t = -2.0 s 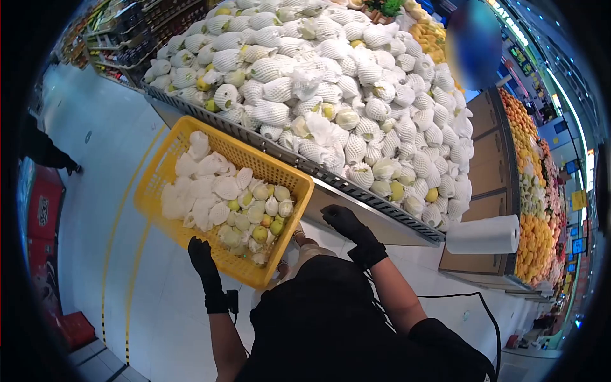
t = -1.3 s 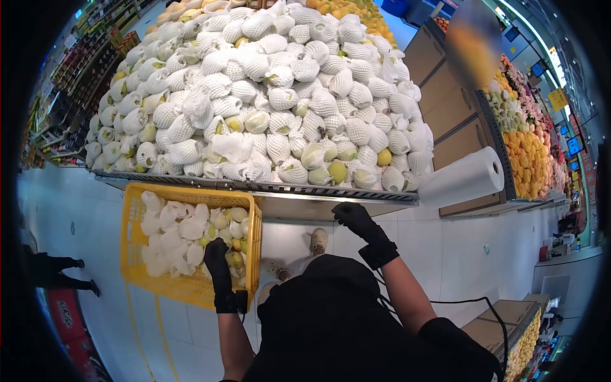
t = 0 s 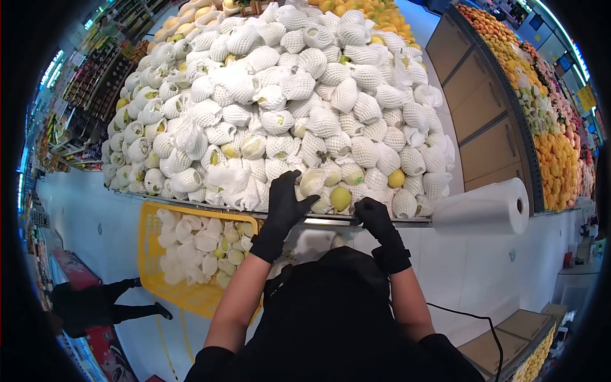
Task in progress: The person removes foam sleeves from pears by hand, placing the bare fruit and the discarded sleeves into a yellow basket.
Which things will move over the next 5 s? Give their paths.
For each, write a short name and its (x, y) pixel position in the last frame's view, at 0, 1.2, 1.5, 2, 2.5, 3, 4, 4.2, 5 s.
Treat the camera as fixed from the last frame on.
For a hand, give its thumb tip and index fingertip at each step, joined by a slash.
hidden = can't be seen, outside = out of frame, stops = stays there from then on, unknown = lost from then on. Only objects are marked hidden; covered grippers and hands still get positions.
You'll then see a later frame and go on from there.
pear in thin white paper wrap: (311, 181) (307, 173) (315, 173) (315, 175) (318, 178) (317, 181) (247, 222) (226, 236) (232, 242)
left hand: (316, 198)/(300, 174) (311, 186)/(304, 169) (307, 185)/(308, 170) (306, 181)/(306, 170) (303, 177)/(306, 172) (308, 185)/(309, 176) (254, 231)/(254, 219) (229, 240)/(230, 233) (239, 243)/(235, 244)
right hand: (356, 204)/(357, 212) (331, 191)/(331, 180) (319, 190)/(324, 171) (315, 192)/(326, 168) (312, 192)/(324, 172) (321, 189)/(321, 172) (270, 218)/(266, 213) (264, 222)/(261, 219) (254, 233)/(257, 231)

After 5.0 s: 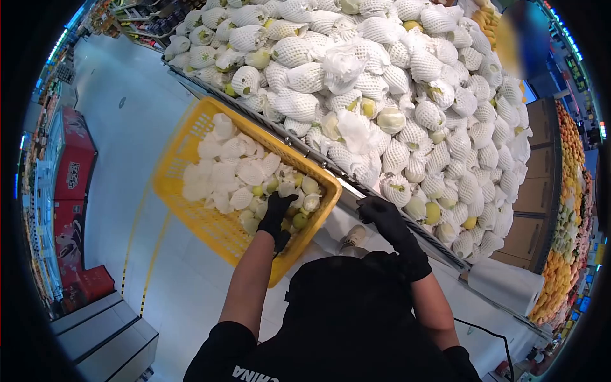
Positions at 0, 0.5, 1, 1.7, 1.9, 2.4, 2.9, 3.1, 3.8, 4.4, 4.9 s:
large green pear: (500, 82) (500, 82) (500, 82) (500, 82) (500, 82) (500, 82) (500, 82) (500, 82) (500, 82) (497, 83) (518, 100)
white foam net sleeve: (500, 82) (500, 82) (500, 82) (500, 82) (500, 82) (500, 82) (500, 82) (500, 82) (500, 82) (497, 83) (518, 99)
left hand: (296, 196)/(285, 193) (298, 194)/(285, 192) (319, 190)/(313, 181) (394, 204)/(396, 198) (409, 208)/(410, 202) (424, 209)/(425, 203) (427, 191)/(428, 184) (423, 178)/(424, 171) (415, 160)/(417, 151) (420, 162)/(421, 151) (432, 167)/(434, 152)
right hand: (362, 208)/(359, 206) (375, 208)/(369, 207) (407, 210)/(401, 216) (469, 239)/(463, 238) (472, 247)/(466, 245) (479, 239)/(472, 238) (482, 215)/(484, 207) (491, 196)/(496, 186) (507, 96)/(522, 86) (502, 92)/(519, 87) (527, 101)/(538, 105)

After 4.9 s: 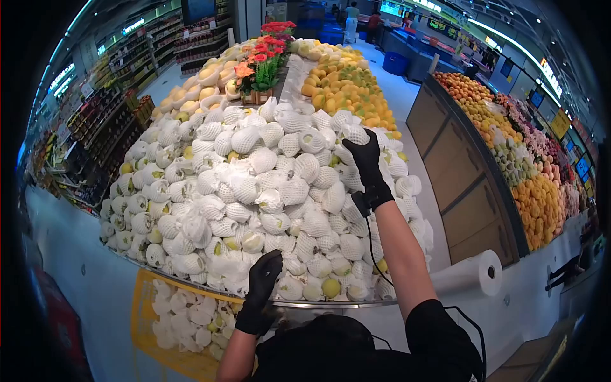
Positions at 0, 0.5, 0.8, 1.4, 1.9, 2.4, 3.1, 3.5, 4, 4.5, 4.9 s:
large green pear: (355, 136) (336, 236) (333, 250) (344, 265) (342, 262) (344, 262) (357, 270) (352, 269) (358, 266) (360, 265) (370, 260)
white foam net sleeve: (355, 135) (335, 240) (332, 253) (342, 266) (340, 262) (342, 263) (353, 281) (350, 277) (347, 276) (347, 282) (340, 281)
left hand: (280, 266)/(278, 254) (327, 256)/(323, 237) (350, 268)/(340, 244) (371, 283)/(362, 253) (358, 273)/(346, 265) (353, 271)/(352, 264) (362, 289)/(355, 268) (372, 289)/(359, 265) (367, 289)/(355, 269) (367, 290)/(357, 270) (356, 289)/(348, 274)
right hand: (345, 140)/(363, 129) (355, 243)/(349, 225) (349, 263)/(352, 243) (370, 271)/(371, 256) (378, 263)/(377, 257) (379, 266)/(377, 255) (393, 261)/(377, 258) (381, 259)/(376, 250) (376, 273)/(375, 258) (379, 270)/(376, 258) (394, 263)/(383, 258)

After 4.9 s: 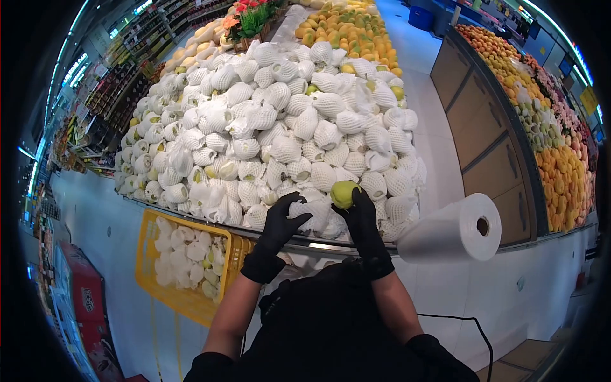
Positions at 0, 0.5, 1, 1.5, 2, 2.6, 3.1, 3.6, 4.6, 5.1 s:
large green pear: (345, 194) (315, 206) (265, 220) (216, 237) (190, 257) (177, 272) (204, 293) (213, 295) (204, 298) (204, 298)
white foam net sleeve: (309, 214) (278, 223) (242, 242) (201, 259) (179, 281) (185, 302) (195, 313) (200, 312) (197, 278) (171, 264)
left hand: (309, 217)/(301, 199) (272, 226)/(256, 208) (222, 247)/(220, 241) (174, 266)/(175, 260) (153, 290)/(155, 286) (158, 307)/(160, 305) (166, 314)/(170, 313) (170, 312)/(173, 312) (171, 285)/(167, 284) (151, 283)/(147, 284)
right hand: (353, 191)/(346, 187) (322, 207)/(319, 194) (267, 229)/(263, 211) (215, 236)/(216, 230) (185, 256)/(190, 252) (175, 277)/(177, 267) (205, 293)/(198, 290) (208, 293)/(210, 292) (172, 272)/(175, 261) (178, 253)/(181, 249)

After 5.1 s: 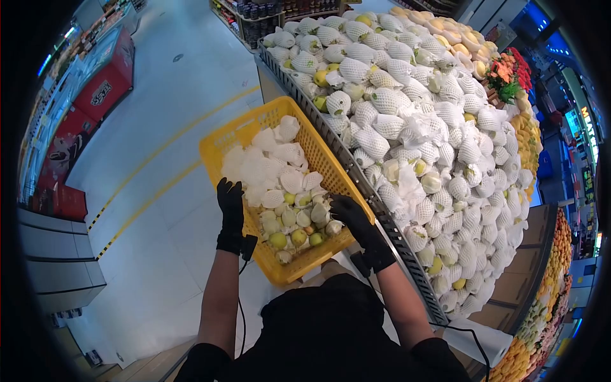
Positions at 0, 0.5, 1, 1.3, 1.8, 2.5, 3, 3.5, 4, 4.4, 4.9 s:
pear in white foam net: hidden hidden (487, 187) (487, 187) (487, 187) (487, 187) (487, 187) (487, 187) (484, 186) (492, 194) (488, 232)
left hand: (239, 184)/(227, 177) (272, 201)/(273, 194) (325, 223)/(327, 216) (369, 225)/(369, 220) (414, 240)/(412, 235) (437, 243)/(435, 237) (445, 231)/(443, 231) (442, 224)/(440, 223) (440, 226)/(437, 224) (440, 224)/(439, 221) (484, 227)/(481, 227)
right hand: (336, 206)/(333, 198) (374, 220)/(367, 222) (422, 255)/(414, 255) (450, 272)/(443, 270) (470, 272)/(465, 270) (473, 275)/(469, 273) (477, 269)/(471, 267) (482, 238)/(496, 232) (485, 201)/(497, 184) (488, 202)/(503, 196) (489, 239)/(495, 229)

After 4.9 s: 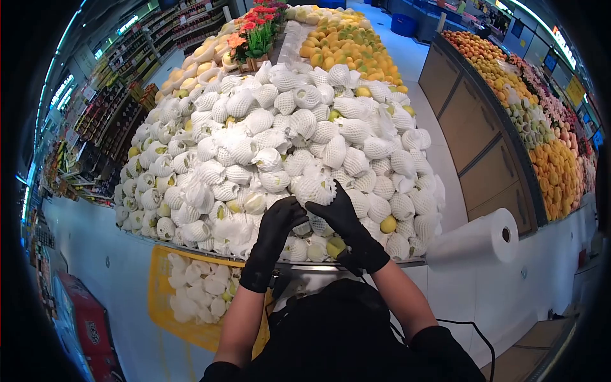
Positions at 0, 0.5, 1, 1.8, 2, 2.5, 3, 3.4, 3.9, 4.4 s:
pear in white foam net: (315, 189) (316, 204) (313, 207) (326, 216) (325, 210) (322, 207) (320, 204) (324, 204) (317, 202) (317, 206)
left hand: (288, 204)/(297, 200) (301, 214)/(303, 205) (300, 219)/(299, 212) (312, 226)/(311, 207) (309, 222)/(308, 205) (313, 226)/(309, 195) (305, 214)/(307, 205) (315, 220)/(320, 211) (323, 225)/(322, 209) (312, 219)/(307, 205)
right hand: (307, 205)/(319, 178) (326, 206)/(325, 190) (331, 204)/(325, 192) (337, 204)/(323, 205) (335, 208)/(332, 196) (330, 211)/(334, 189) (327, 212)/(334, 194) (329, 211)/(340, 198) (331, 207)/(338, 198) (328, 206)/(331, 199)

